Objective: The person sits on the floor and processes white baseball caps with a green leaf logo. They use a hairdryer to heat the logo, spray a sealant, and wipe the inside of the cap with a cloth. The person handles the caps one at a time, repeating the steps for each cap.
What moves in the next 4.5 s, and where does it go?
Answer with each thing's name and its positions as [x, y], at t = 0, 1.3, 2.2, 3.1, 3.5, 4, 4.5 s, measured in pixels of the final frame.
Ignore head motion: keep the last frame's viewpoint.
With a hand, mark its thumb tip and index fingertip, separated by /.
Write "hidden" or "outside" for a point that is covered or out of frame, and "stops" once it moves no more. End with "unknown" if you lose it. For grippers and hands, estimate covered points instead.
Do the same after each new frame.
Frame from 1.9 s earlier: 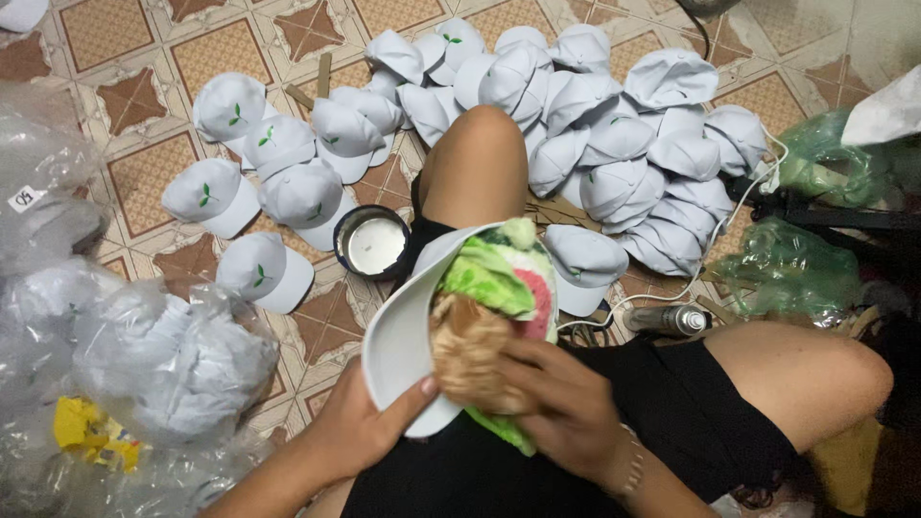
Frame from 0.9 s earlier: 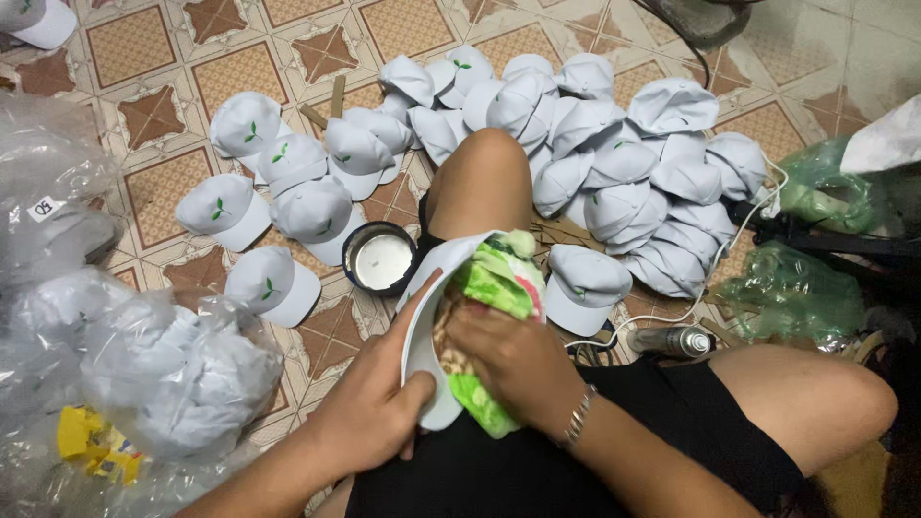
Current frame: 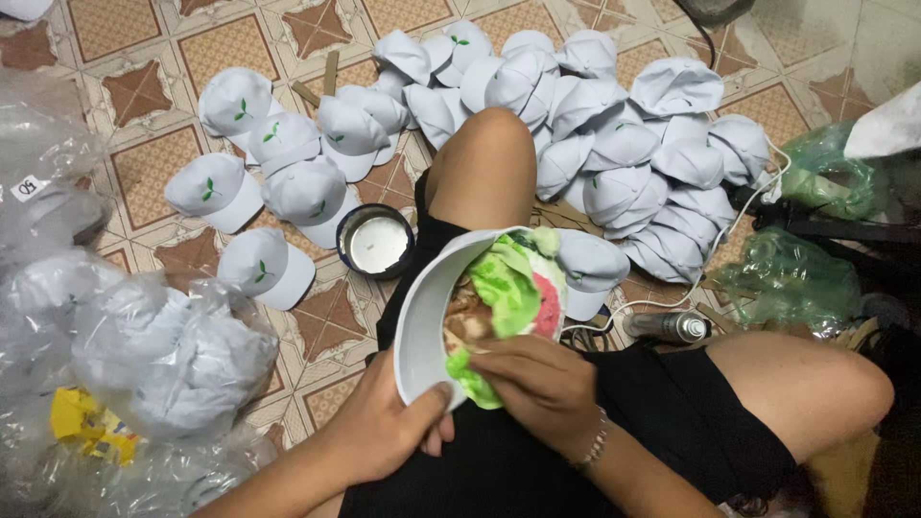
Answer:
white baseball cap with green leaf logo: [446, 309] [521, 341] [505, 252] [615, 146] [576, 88] [549, 58] [547, 40]
green and pink plush cloth: [504, 307] hidden [573, 279] [517, 171] [504, 69] [490, 57] [483, 29]
white handheld dryer / steamer: hidden hidden hidden hidden [513, 228] [505, 272] [592, 232]
left hand: [450, 386]/[454, 329] [491, 353]/[520, 335] [477, 321]/[498, 255] [531, 247]/[512, 181] [545, 110]/[551, 76] [521, 84]/[520, 61] [502, 78]/[525, 53]
right hand: [489, 367]/[483, 350] [552, 308]/[564, 269] [485, 322]/[479, 297] [673, 229]/[635, 175] [598, 209]/[556, 214] [487, 269]/[495, 261] [581, 254]/[606, 239]

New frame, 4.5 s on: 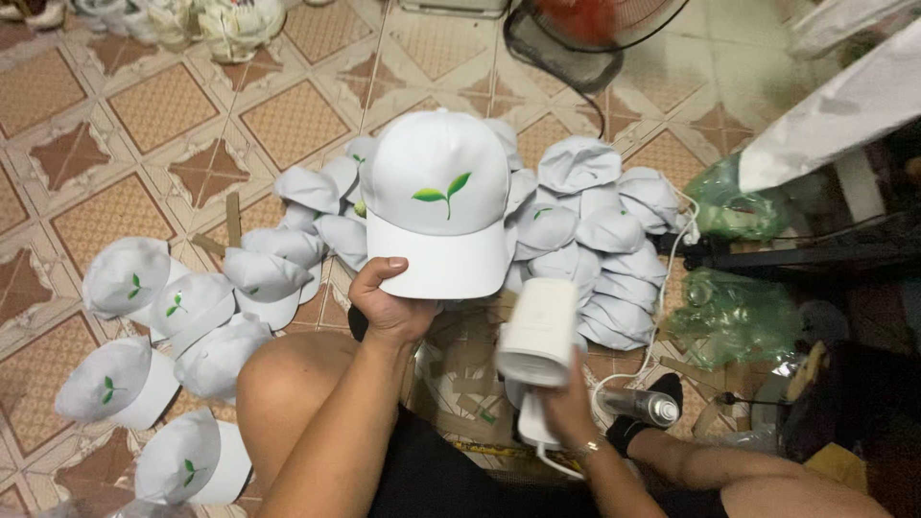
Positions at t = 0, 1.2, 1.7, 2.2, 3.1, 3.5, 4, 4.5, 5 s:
white baseball cap with green leaf logo: [436, 204] [521, 309] [519, 308] [516, 307] [517, 317] [512, 323] [507, 328] [506, 332] [495, 331]
green and pink plush cloth: [360, 209] [469, 277] [466, 280] [465, 274] [469, 273] [470, 279] [473, 273] [483, 261] [478, 260]
white handheld dryer / steamer: [538, 350] [603, 399] [618, 389] [583, 396] [636, 382] [635, 377] [619, 398] [645, 387] [625, 402]
left hand: [394, 263]/[416, 214] [477, 325]/[500, 301] [474, 328]/[502, 302] [474, 323]/[500, 300] [470, 329]/[503, 305] [469, 330]/[501, 307] [458, 335]/[493, 309] [446, 335]/[487, 303] [437, 333]/[483, 300]
right hand: [533, 379]/[554, 351] [574, 393]/[574, 400] [576, 389]/[573, 409] [560, 393]/[560, 407] [593, 378]/[589, 399] [593, 373]/[590, 390] [592, 391]/[595, 409] [605, 394]/[602, 400] [597, 403]/[598, 400]

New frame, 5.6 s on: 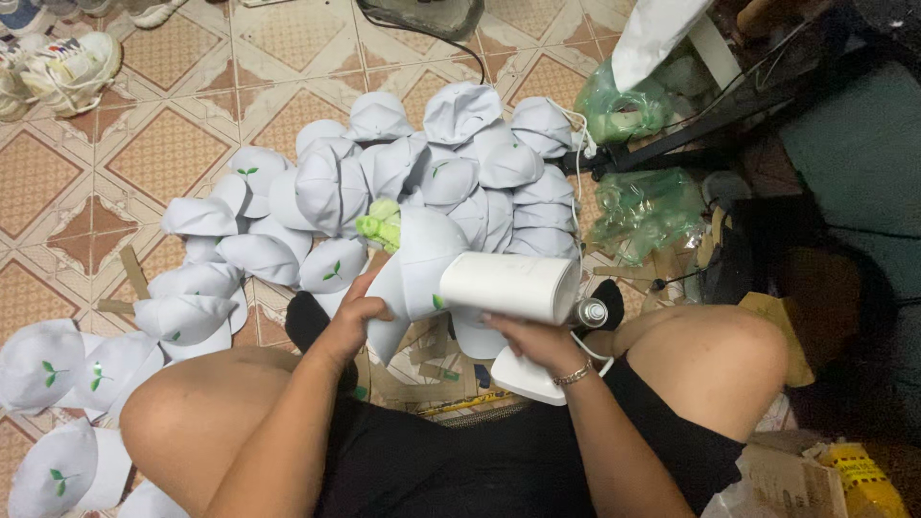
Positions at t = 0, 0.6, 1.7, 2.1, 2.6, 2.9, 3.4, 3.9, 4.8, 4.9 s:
white handheld dryer / steamer: [514, 305] [523, 296] [508, 313] [507, 304] [527, 286] [528, 288] [512, 304] [529, 284] [509, 301] [522, 289]
left hand: [384, 309]/[393, 270] [389, 315]/[395, 270] [398, 312]/[409, 283] [402, 311]/[414, 281] [389, 316]/[409, 285] [393, 315]/[407, 284] [394, 315]/[409, 274] [394, 317]/[412, 281] [391, 314]/[410, 272] [390, 314]/[407, 270]
right hand: [484, 312]/[496, 324] [490, 310]/[497, 325] [492, 329]/[494, 330] [487, 319]/[492, 330] [504, 310]/[508, 321] [506, 316]/[502, 313] [495, 319]/[494, 322] [506, 308]/[498, 303] [495, 316]/[492, 316] [501, 314]/[494, 308]

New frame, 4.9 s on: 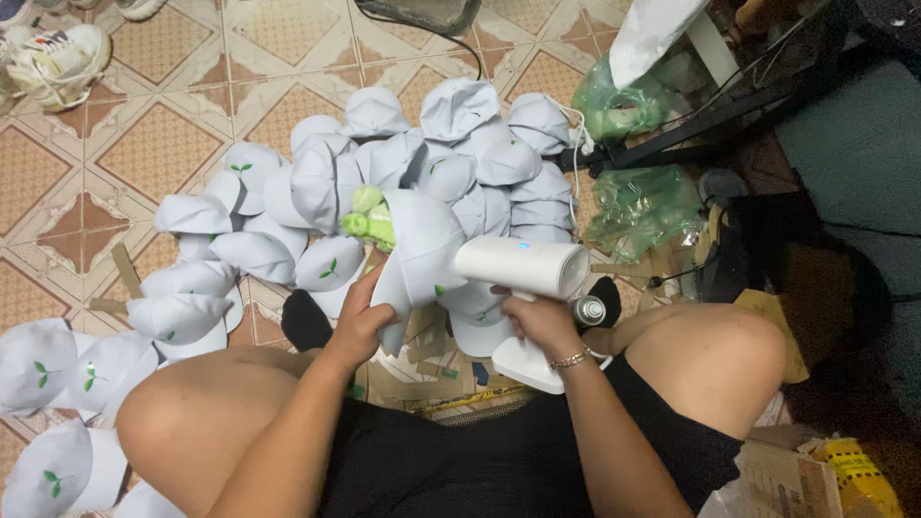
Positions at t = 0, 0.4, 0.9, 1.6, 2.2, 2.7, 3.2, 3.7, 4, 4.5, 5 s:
white baseball cap with green leaf logo: [417, 260] [410, 264] [411, 272] [410, 275] [409, 286] [417, 288] [410, 278] [403, 254] [403, 250] [388, 231] [406, 358]
green and pink plush cloth: [368, 219] [355, 222] [356, 248] [357, 247] [363, 243] [366, 241] [354, 249] [339, 247] [337, 240] [323, 211] [340, 342]
white handheld dryer / steamer: [522, 289] [553, 277] [514, 298] [519, 291] [535, 278] [551, 272] [525, 288] [511, 292] [514, 294] [556, 296] [537, 318]
left hand: [390, 314]/[408, 270] [377, 297]/[382, 252] [369, 292]/[390, 264] [360, 291]/[393, 262] [356, 300]/[392, 260] [353, 304]/[385, 258] [359, 297]/[390, 259] [353, 290]/[383, 253] [356, 290]/[384, 251] [367, 342]/[377, 283] [374, 498]/[384, 420]
right hand: [501, 314]/[494, 307] [523, 295]/[518, 285] [496, 309]/[495, 312] [504, 304]/[508, 316] [523, 301]/[512, 293] [531, 301]/[516, 291] [516, 310]/[515, 301] [484, 313]/[477, 306] [484, 316]/[477, 310] [521, 314]/[519, 317] [518, 359]/[511, 342]

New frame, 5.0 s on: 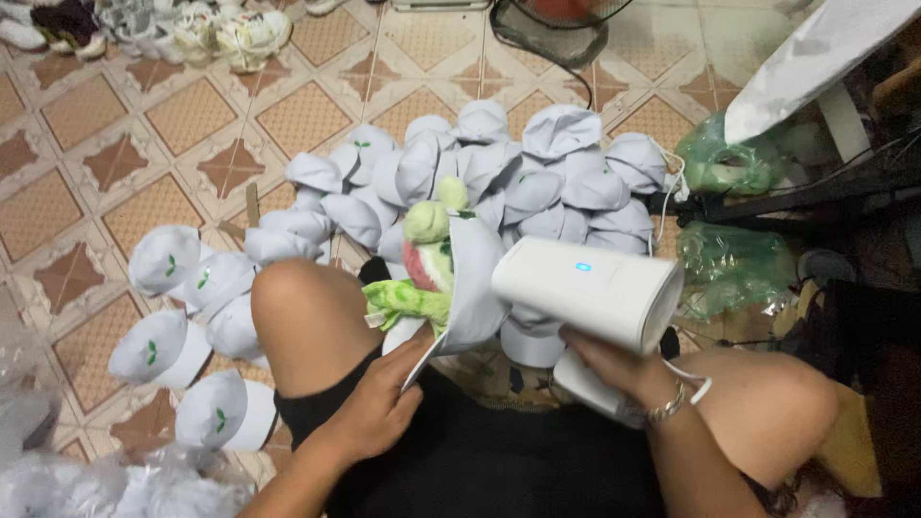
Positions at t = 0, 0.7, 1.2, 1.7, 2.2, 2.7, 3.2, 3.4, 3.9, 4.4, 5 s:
white baseball cap with green leaf logo: [468, 292] [433, 331] [429, 352] [432, 367] [410, 382] [392, 380] [386, 386] [390, 386] [387, 342] [399, 309] [409, 311]
green and pink plush cloth: [422, 262] [383, 303] [389, 315] [386, 318] [384, 292] [387, 270] [381, 269] [391, 268] [464, 235] hidden hidden
white handheld dryer / steamer: [587, 309] [557, 314] [555, 330] [569, 308] [576, 324] [582, 302] [589, 328] [590, 326] [578, 296] [572, 293] [564, 328]
left hand: [411, 394]/[437, 333] [373, 440]/[396, 378] [355, 453]/[387, 392] [341, 471]/[382, 422] [302, 469]/[359, 422] [286, 455]/[338, 391] [282, 463]/[342, 377] [288, 456]/[345, 368] [306, 410]/[356, 349] [328, 369]/[370, 320] [344, 367]/[380, 315]
right hand: [561, 340]/[558, 325] [542, 358]/[543, 342] [554, 362]/[548, 334] [565, 361]/[559, 343] [578, 368]/[578, 357] [577, 362]/[576, 350] [581, 373]/[571, 336] [582, 370]/[571, 346] [562, 336]/[562, 322] [550, 322]/[547, 302] [539, 350]/[542, 362]

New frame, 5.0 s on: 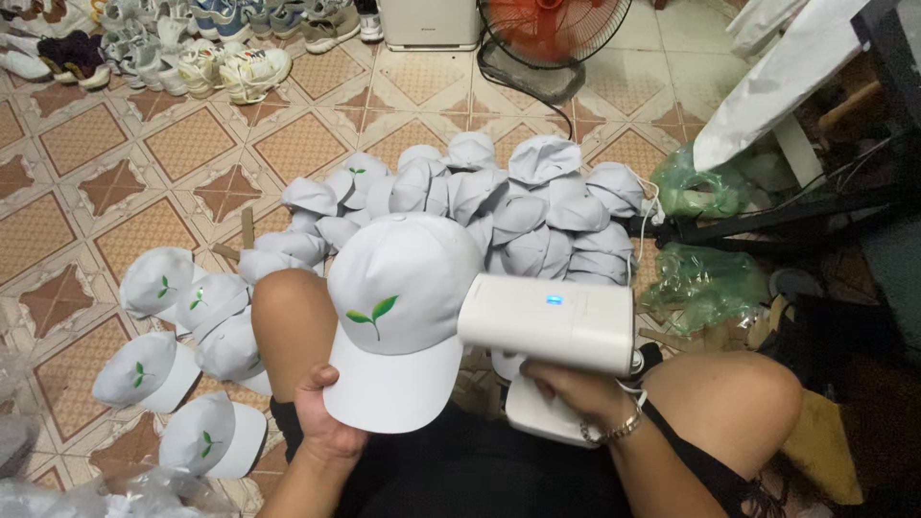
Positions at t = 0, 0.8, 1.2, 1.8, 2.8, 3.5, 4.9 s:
white baseball cap with green leaf logo: [400, 319] [410, 313] [411, 311] [414, 316] [415, 309] [426, 276] [408, 285]
green and pink plush cloth: hidden [336, 303] [338, 302] [343, 302] [354, 295] [362, 282] [346, 267]
white handheld dryer / steamer: [548, 338] [545, 341] [534, 339] [543, 323] [539, 288] [530, 314] [542, 279]
left hand: [336, 373]/[372, 325] [368, 364]/[385, 309] [366, 360]/[386, 308] [366, 362]/[387, 310] [372, 345]/[392, 299] [392, 326]/[410, 288] [381, 328]/[386, 282]
right hand: [525, 360]/[528, 372] [520, 358]/[520, 361] [514, 354]/[514, 354] [524, 336]/[526, 334] [526, 315]/[518, 309] [502, 333]/[498, 335] [509, 291]/[518, 303]

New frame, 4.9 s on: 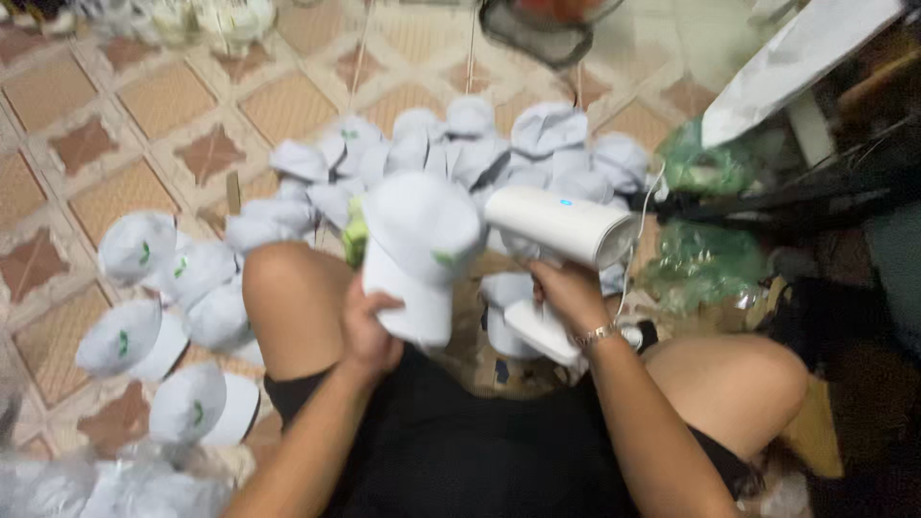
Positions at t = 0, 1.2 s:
white baseball cap with green leaf logo: [420, 253] [391, 179]
green and pink plush cloth: [354, 233] [335, 175]
white handheld dryer / steamer: [558, 249] [411, 326]
left hand: [392, 298]/[397, 250] [360, 213]/[364, 183]
right hand: [523, 261]/[531, 274] [418, 336]/[434, 299]

